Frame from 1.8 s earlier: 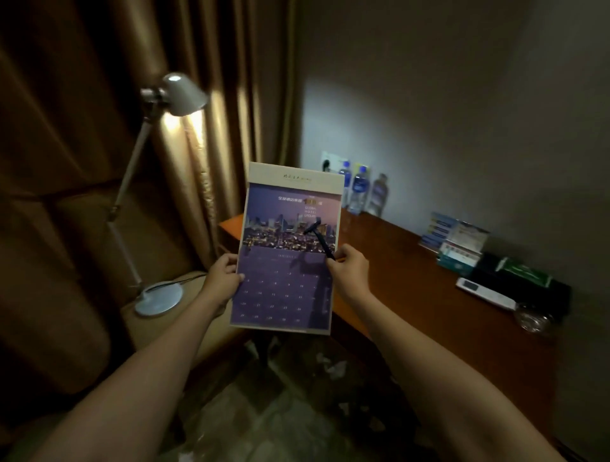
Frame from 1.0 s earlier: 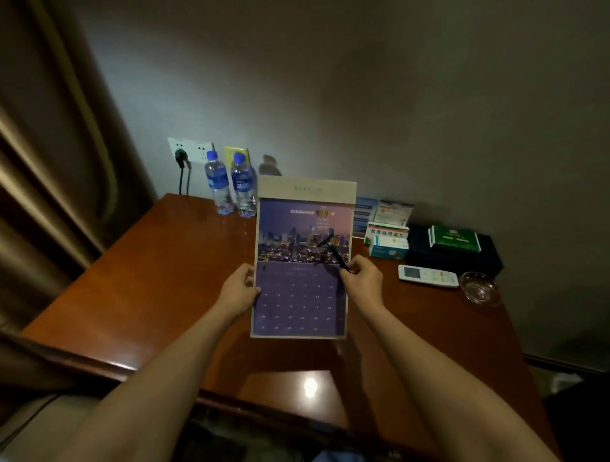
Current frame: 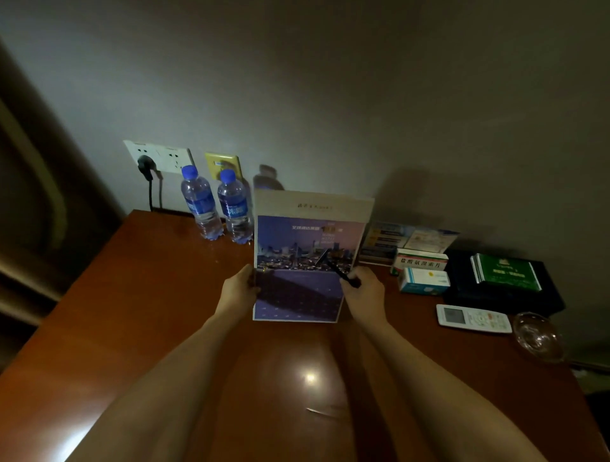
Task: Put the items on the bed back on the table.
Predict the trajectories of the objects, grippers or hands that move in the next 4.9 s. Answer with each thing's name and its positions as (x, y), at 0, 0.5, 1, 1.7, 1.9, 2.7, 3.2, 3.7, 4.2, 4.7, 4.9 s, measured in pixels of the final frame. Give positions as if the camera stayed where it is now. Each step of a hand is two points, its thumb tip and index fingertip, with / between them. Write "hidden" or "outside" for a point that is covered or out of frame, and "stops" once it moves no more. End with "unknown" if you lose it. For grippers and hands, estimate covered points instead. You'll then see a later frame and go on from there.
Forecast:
purple desk calendar: (305, 259) (292, 263) (297, 260) (294, 212) (295, 210) (308, 210) stops
black razor: (337, 270) (319, 303) (314, 324) (311, 279) (310, 276) (355, 281) (345, 272) (342, 280) hidden hidden hidden
left hand: (253, 287)/(257, 280) (252, 306)/(257, 296) (253, 307)/(259, 303) (251, 260)/(255, 258) (253, 258)/(258, 256) (266, 260)/(271, 257) (266, 260)/(271, 256) (267, 260)/(273, 255) (207, 260)/(188, 249) (216, 230)/(201, 216) (219, 229)/(205, 215)
right hand: (344, 281)/(347, 286) (324, 314)/(329, 315) (331, 323)/(331, 325) (318, 284)/(317, 273) (319, 279)/(319, 267) (363, 292)/(361, 288) (341, 275)/(342, 272) (342, 281)/(339, 277) (244, 274)/(249, 265) (228, 239)/(254, 228) (224, 239)/(247, 227)

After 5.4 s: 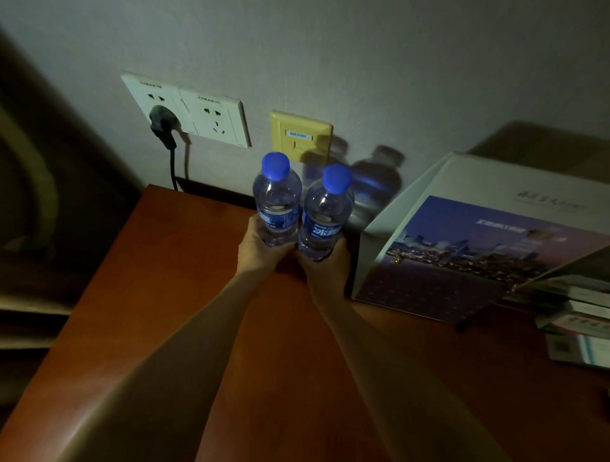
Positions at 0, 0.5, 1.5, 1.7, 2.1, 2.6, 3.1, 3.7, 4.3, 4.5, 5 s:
water bottle with blue cap: (277, 202) (295, 209) (288, 212) stops
water bottle with blue cap: (325, 213) (343, 222) (340, 228) stops
left hand: (297, 243)/(273, 214) (308, 251)/(286, 220) (416, 442)/(422, 414) outside unknown
right hand: (291, 247)/(324, 230) (313, 257)/(339, 237) outside/(459, 438) outside unknown

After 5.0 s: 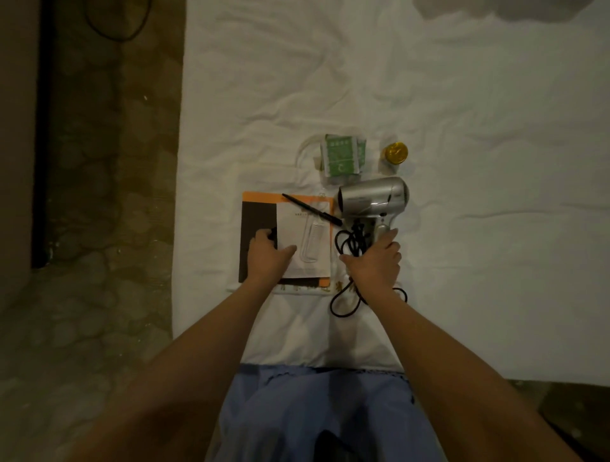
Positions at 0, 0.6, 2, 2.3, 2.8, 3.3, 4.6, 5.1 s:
silver hair dryer with cord: (377, 204) (376, 203) (580, 314) outside outside outside outside outside
clear plastic comb: (313, 233) (313, 233) (421, 262) outside outside outside outside outside
left hand: (294, 245)/(268, 230) (312, 229)/(289, 221) (458, 292)/(460, 298) outside outside outside outside outside
right hand: (340, 253)/(397, 228) (348, 245)/(394, 225) (519, 352)/(553, 351) outside outside outside outside outside

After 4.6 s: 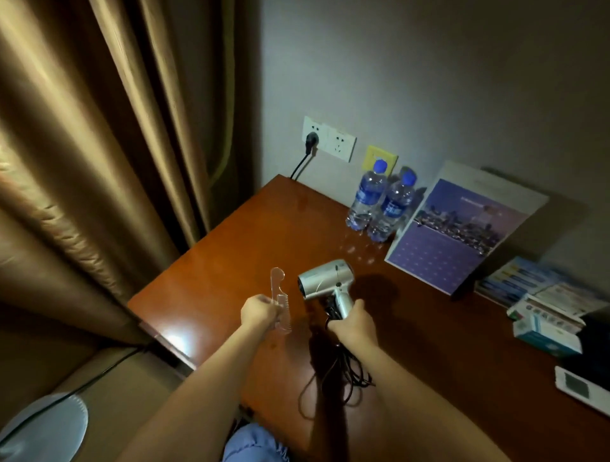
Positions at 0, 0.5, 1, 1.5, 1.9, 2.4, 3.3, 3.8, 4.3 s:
silver hair dryer with cord: (331, 283) (307, 246) (304, 236) (296, 228) (281, 196) (283, 184) stops
clear plastic comb: (280, 300) (269, 292) (263, 308) (263, 308) (263, 308) (263, 308) (290, 248) (289, 220) (295, 213)
left hand: (278, 305)/(275, 305) (270, 281)/(270, 281) (292, 252)/(277, 228) (286, 239)/(274, 216) (273, 206)/(261, 187) (273, 202)/(260, 185) (267, 238)/(277, 228) (265, 218)/(275, 205) (324, 255)/(335, 250)
right hand: (330, 318)/(348, 306) (314, 274)/(326, 261) (325, 269)/(350, 252) (332, 265)/(345, 256) (318, 222)/(328, 216) (316, 215)/(330, 204) (301, 258)/(305, 249) (301, 238)/(302, 234) (365, 285)/(370, 278)

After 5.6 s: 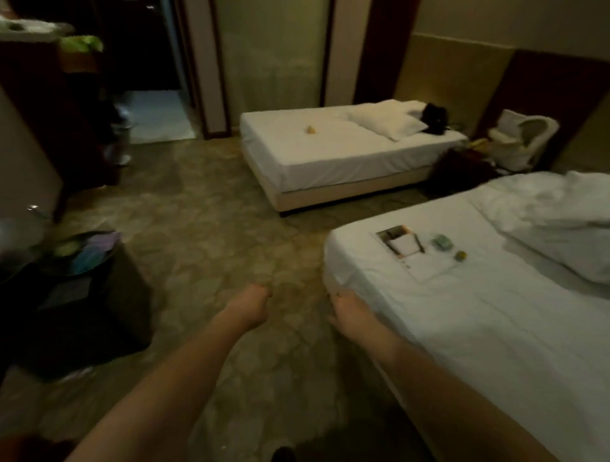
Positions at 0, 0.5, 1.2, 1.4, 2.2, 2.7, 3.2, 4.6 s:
green sachets: (442, 243) (442, 243) (442, 243) (442, 243) (440, 244) (447, 243) (499, 254) hidden
small gold-lidded jar: (460, 256) (460, 256) (460, 256) (460, 256) (457, 255) (463, 256) (510, 277) hidden
left hand: (267, 299)/(270, 289) (332, 255)/(335, 252) (404, 213)/(400, 214) (426, 214)/(414, 217) (442, 243)/(435, 245) (448, 243)/(444, 245) (502, 256)/(501, 259) unknown
right hand: (330, 306)/(334, 297) (378, 273)/(385, 273) (443, 235)/(450, 240) (458, 237)/(466, 242) (456, 252)/(462, 255) (460, 253)/(468, 255) (504, 272)/(518, 279) unknown

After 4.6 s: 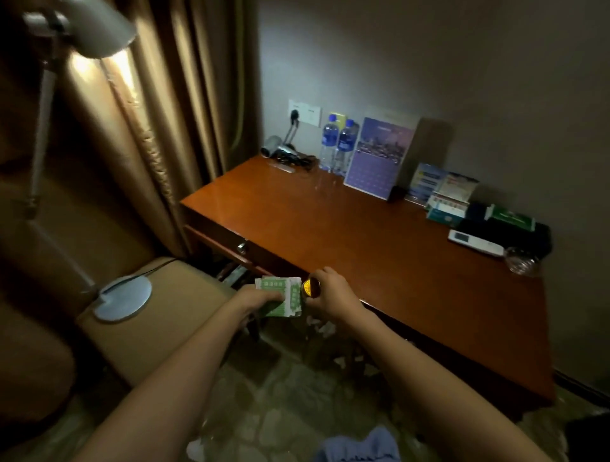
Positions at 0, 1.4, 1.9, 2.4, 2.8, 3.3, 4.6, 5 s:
green sachets: (280, 296) (390, 214) (386, 212) (386, 214) (387, 214) (390, 214) (400, 204) (400, 201)
small gold-lidded jar: (311, 288) (414, 219) (403, 214) (401, 212) (409, 207) (417, 200) stops
left hand: (286, 294)/(283, 289) (392, 212)/(386, 215) (390, 210)/(376, 208) (384, 209)/(377, 206) (384, 210)/(376, 209) (387, 210)/(381, 210) (394, 204)/(390, 204) (395, 197)/(390, 199)
right hand: (306, 294)/(309, 277) (409, 219)/(413, 217) (401, 215)/(404, 212) (400, 213)/(403, 210) (407, 206)/(411, 208) (416, 201)/(421, 201) (404, 209)/(405, 209) (406, 204)/(404, 210)

